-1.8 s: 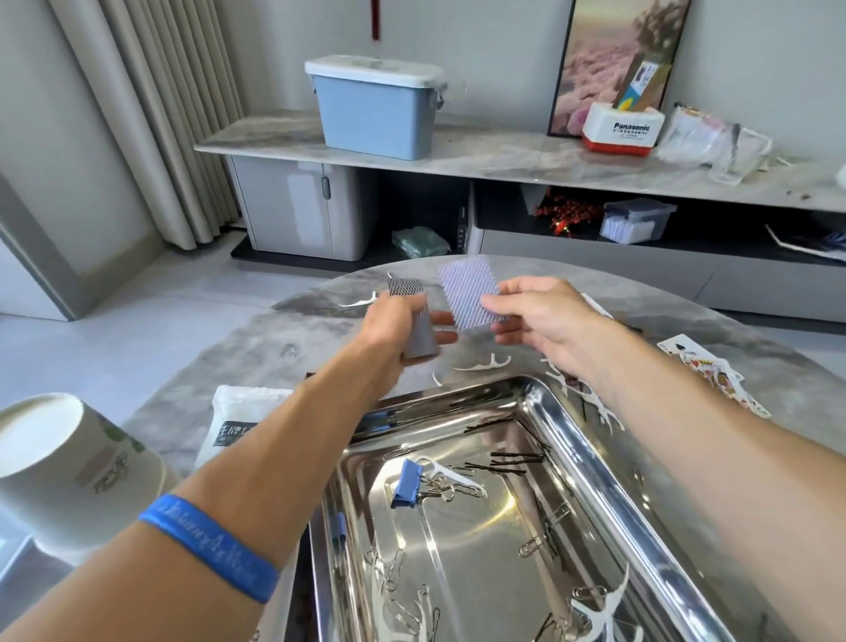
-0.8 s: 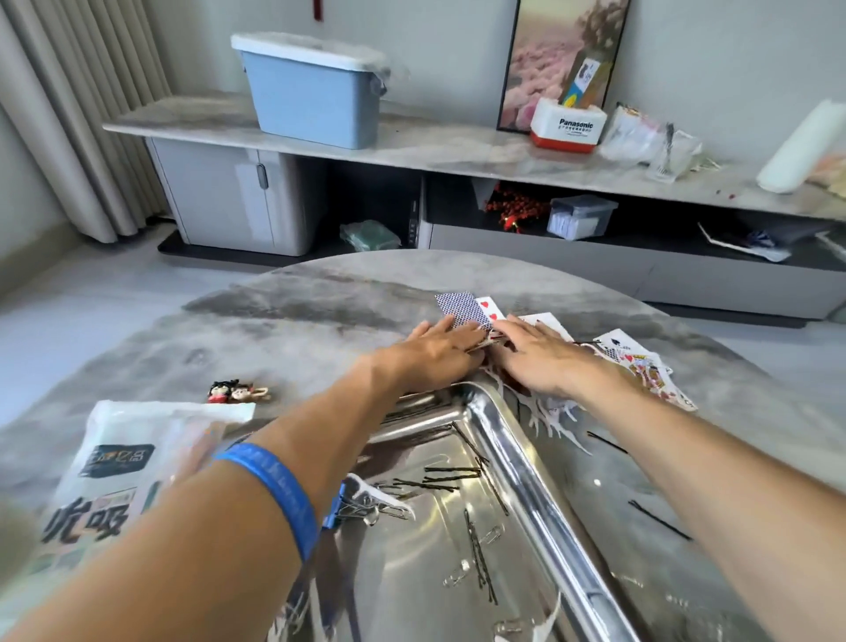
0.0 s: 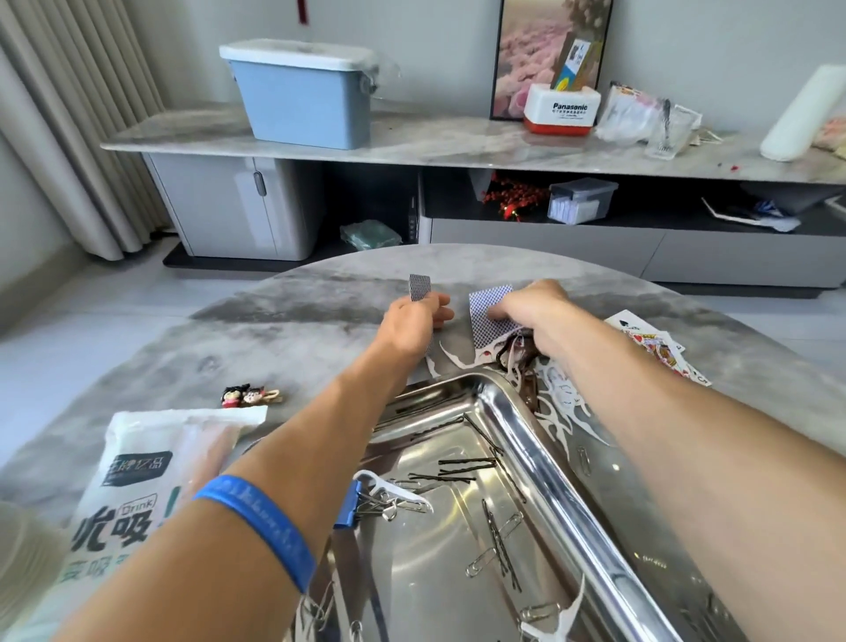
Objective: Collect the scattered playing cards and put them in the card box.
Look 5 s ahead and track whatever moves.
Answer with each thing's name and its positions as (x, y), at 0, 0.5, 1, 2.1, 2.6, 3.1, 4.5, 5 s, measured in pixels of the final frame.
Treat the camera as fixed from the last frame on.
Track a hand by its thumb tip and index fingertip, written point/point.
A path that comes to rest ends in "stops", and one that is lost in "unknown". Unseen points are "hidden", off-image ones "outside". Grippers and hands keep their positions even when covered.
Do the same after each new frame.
stack of playing cards: (420, 291) (444, 323) (417, 345) (498, 369) (520, 384) (571, 352) (561, 386) outside
blue-backed playing card: (493, 315) (507, 267) hidden hidden hidden hidden hidden hidden
five of hearts card: (468, 302) (473, 309) (526, 335) hidden hidden hidden hidden hidden
clubs playing card: (579, 360) (579, 360) hidden (589, 393) (619, 391) hidden hidden hidden
bunch of cards with king of hearts: (657, 348) (657, 348) (657, 348) (657, 348) (657, 348) hidden (691, 417) outside
left hand: (430, 297)/(448, 304) (461, 270)/(503, 302) (420, 313)/(450, 309) (501, 322)/(535, 335) (535, 346)/(558, 357) (587, 325)/(608, 328) (638, 380)/(618, 386) outside
right hand: (483, 311)/(509, 303) (506, 253)/(504, 244) (527, 325)/(529, 305) (605, 424)/(593, 372) (618, 412)/(661, 400) (640, 363)/(648, 354) (689, 416)/(653, 424) outside

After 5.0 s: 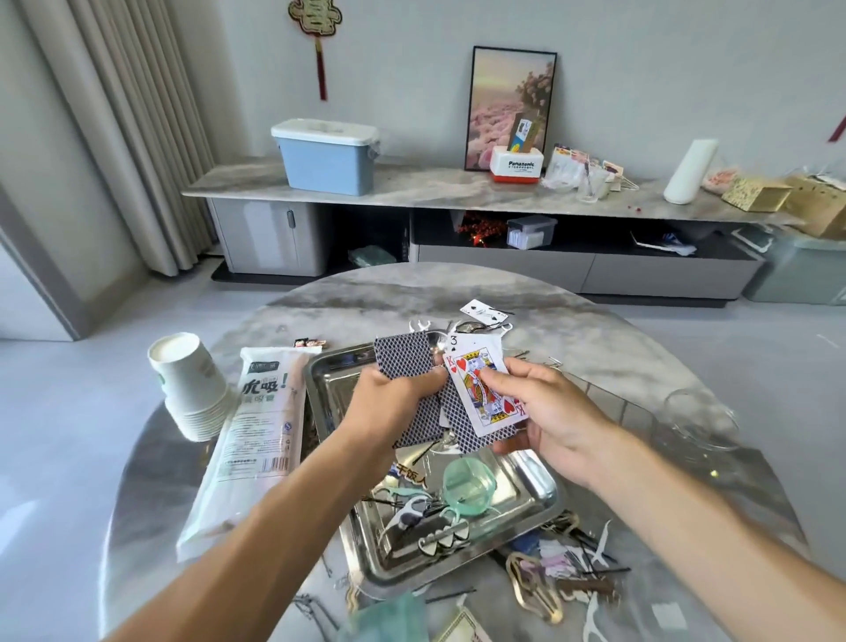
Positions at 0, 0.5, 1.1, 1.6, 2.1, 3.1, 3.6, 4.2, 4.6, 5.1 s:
stack of playing cards: (410, 384) (415, 402) (455, 409) (438, 356) (420, 325) (403, 347) (413, 413) (467, 479) (533, 503) (529, 584)
bunch of cards with king of hearts: (481, 389) (504, 365) hidden hidden hidden hidden hidden hidden hidden hidden
two of spades card: (484, 312) (484, 312) (484, 312) (484, 312) (474, 308) (505, 326) (428, 407) (491, 452) (568, 513) hidden
left hand: (443, 378)/(445, 378) (426, 381)/(440, 381) (457, 382)/(490, 387) (450, 342)/(467, 337) (431, 324)/(445, 318) (418, 352)/(431, 345) (445, 416)/(468, 409) (525, 490)/(525, 487) (595, 618)/(569, 567) outside/(557, 622)
right hand: (475, 375)/(464, 375) (506, 384)/(494, 364) (503, 405)/(472, 375) (485, 329)/(476, 317) (476, 318)/(485, 312) (480, 318)/(492, 319) (427, 380)/(419, 365) (497, 467)/(514, 456) (568, 532)/(590, 546) (509, 631)/(522, 555)

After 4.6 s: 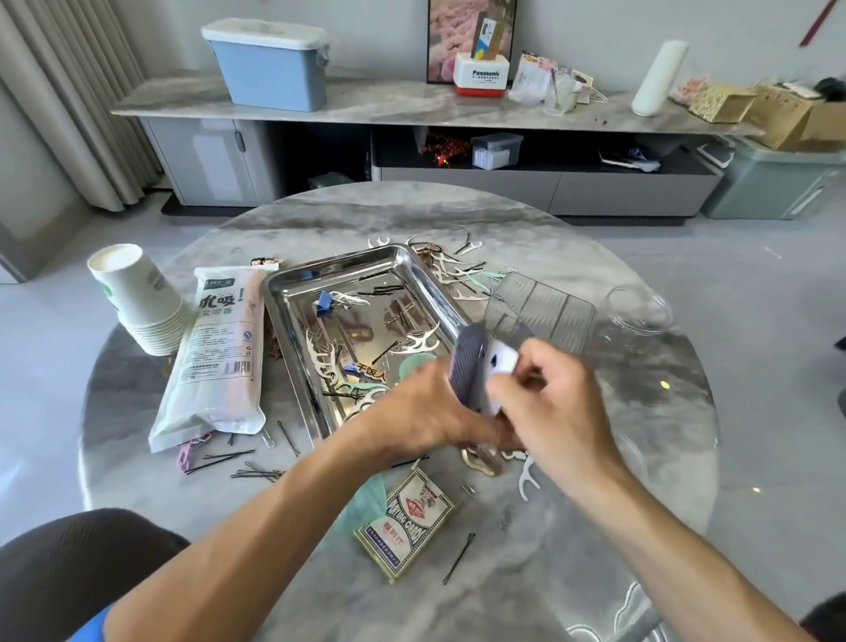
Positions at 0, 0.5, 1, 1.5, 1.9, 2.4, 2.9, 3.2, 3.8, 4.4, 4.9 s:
stack of playing cards: (468, 367) (464, 432) (526, 529) (560, 433) (541, 427) (538, 433) (487, 441) hidden hidden hidden hidden
playing card box: (404, 523) (404, 523) (436, 518) (463, 490) (472, 491) (486, 510) (471, 479) (479, 478) (468, 460) (545, 356) (460, 343)
left hand: (517, 449)/(499, 416) (475, 483)/(490, 463) (449, 539)/(438, 482) (470, 530)/(468, 473) (489, 524)/(489, 469) (507, 541)/(500, 479) (488, 513)/(473, 442) (498, 514)/(480, 437) (489, 492)/(486, 396) (512, 398)/(489, 342) (416, 370)/(417, 356)
right hand: (496, 385)/(514, 395) (442, 461)/(456, 406) (491, 560)/(497, 514) (587, 427)/(562, 383) (563, 411)/(536, 370) (548, 434)/(534, 367) (504, 449)/(467, 408) (488, 478)/(449, 459) (500, 447)/(457, 423) (525, 365)/(525, 351) (474, 353)/(471, 349)

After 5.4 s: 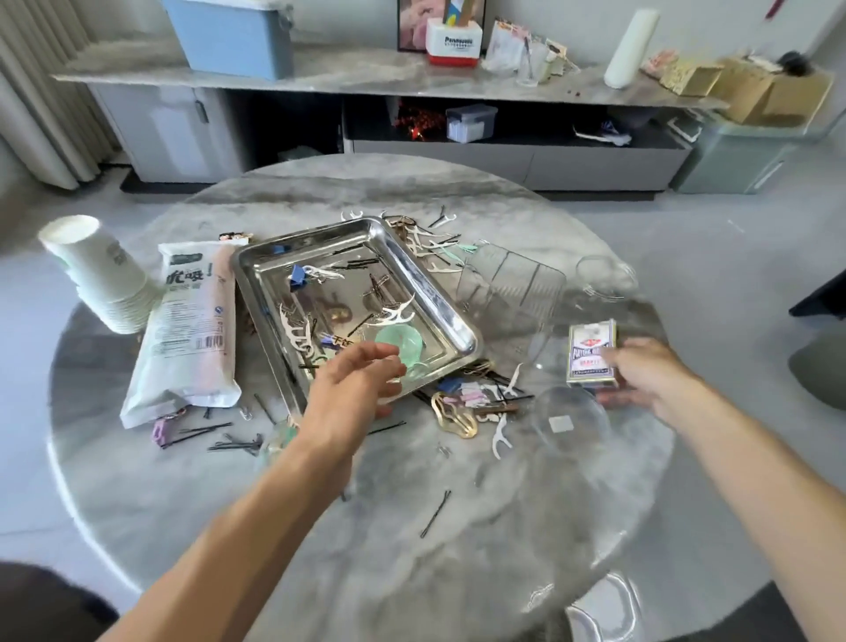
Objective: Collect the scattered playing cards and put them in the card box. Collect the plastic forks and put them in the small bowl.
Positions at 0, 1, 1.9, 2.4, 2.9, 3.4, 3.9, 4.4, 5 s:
stainless steel tray: (354, 311) (354, 311) (359, 279) (296, 195) (307, 138) (346, 87) (304, 140) (440, 104) (519, 133)
small round green bowl: (399, 345) (391, 327) (398, 416) stops
blue binder clip: (297, 274) (297, 274) (297, 274) (344, 202) (359, 300) (391, 321) stops
pile of floss picks and hairpins: (426, 240) (426, 240) (426, 240) (426, 240) (426, 240) (426, 240) (426, 240) (426, 240) (439, 254)
left hand: (398, 362)/(403, 354) (301, 396)/(335, 377) (298, 340)/(288, 337) (230, 302)/(234, 294) (216, 291)/(209, 292) (209, 263)/(211, 265) (245, 265)/(238, 265) (339, 135)/(363, 168) (471, 232)/(476, 216)
right hand: (602, 356)/(602, 353) (395, 338)/(380, 321) (402, 383)/(401, 384) (410, 317)/(407, 328) (411, 335)/(405, 344) (411, 335)/(406, 344) (393, 249)/(433, 215) (522, 138)/(525, 119) (576, 158)/(576, 154)

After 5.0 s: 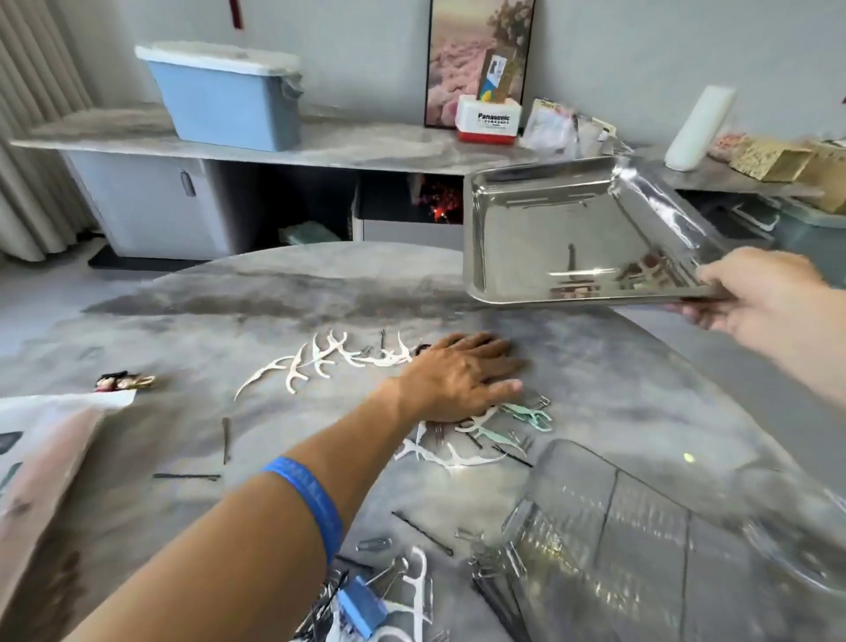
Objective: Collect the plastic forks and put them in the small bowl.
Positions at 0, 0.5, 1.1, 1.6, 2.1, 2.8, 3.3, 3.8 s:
stainless steel tray: (595, 236) (618, 229) (583, 253) (579, 257) (444, 285) (360, 317) stops
clear ribbed plastic organizer: (628, 549) (628, 549) (628, 549) (628, 549) (628, 549) (648, 603) (609, 402) (583, 381)
pile of floss picks and hairpins: (463, 417) (442, 508) (403, 507) stops
left hand: (518, 388)/(525, 354) (542, 448)/(571, 414) (360, 352)/(370, 321) (457, 404)/(470, 366) (327, 310)/(353, 281) (356, 377)/(341, 384) (313, 459)/(327, 421) (298, 507)/(317, 468)
right hand: (695, 280)/(699, 274) (748, 268)/(766, 252) (691, 296)/(695, 279) (684, 296)/(695, 289) (573, 280)/(570, 265) (552, 612)/(549, 423) (629, 351)/(681, 339) (661, 388)/(649, 409)

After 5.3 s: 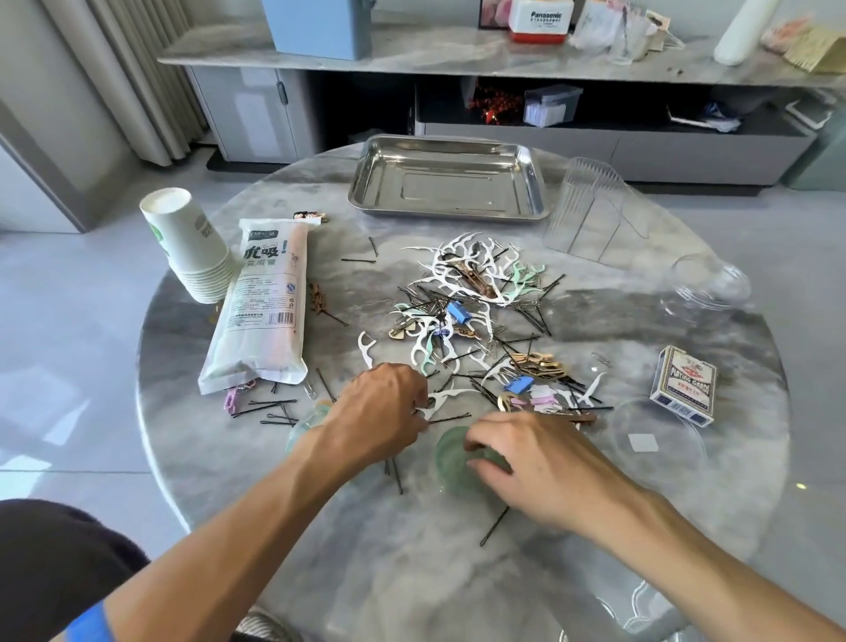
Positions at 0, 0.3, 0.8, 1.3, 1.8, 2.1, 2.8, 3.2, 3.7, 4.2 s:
translucent green container: (307, 429) (307, 429) (307, 429) (307, 429) (307, 429) (345, 445) (461, 455) (461, 455) (464, 460) (463, 463)
white plastic floss fork: (447, 397) (442, 394) (465, 367) (495, 333) (465, 408) (484, 491) (497, 396) (469, 442) (464, 460) (451, 466)
white plastic floss fork: hidden hidden hidden (444, 352) (458, 385) (463, 491) (483, 404) (459, 454) hidden hidden
left hand: (423, 416)/(425, 406) (417, 413)/(430, 401) (416, 402)/(431, 398) (436, 348)/(443, 345) (459, 379)/(456, 365) (323, 454)/(380, 411) (482, 518)/(449, 424) (483, 516)/(454, 422) (470, 512)/(449, 436) (469, 514)/(450, 441)
right hand: (463, 452)/(467, 447) (464, 409)/(463, 413) (440, 397)/(435, 393) (481, 346)/(487, 341) (453, 399)/(471, 391) (454, 476)/(450, 446) (489, 378)/(501, 370) (461, 427)/(479, 419) (455, 444)/(477, 439) (448, 432)/(461, 435)

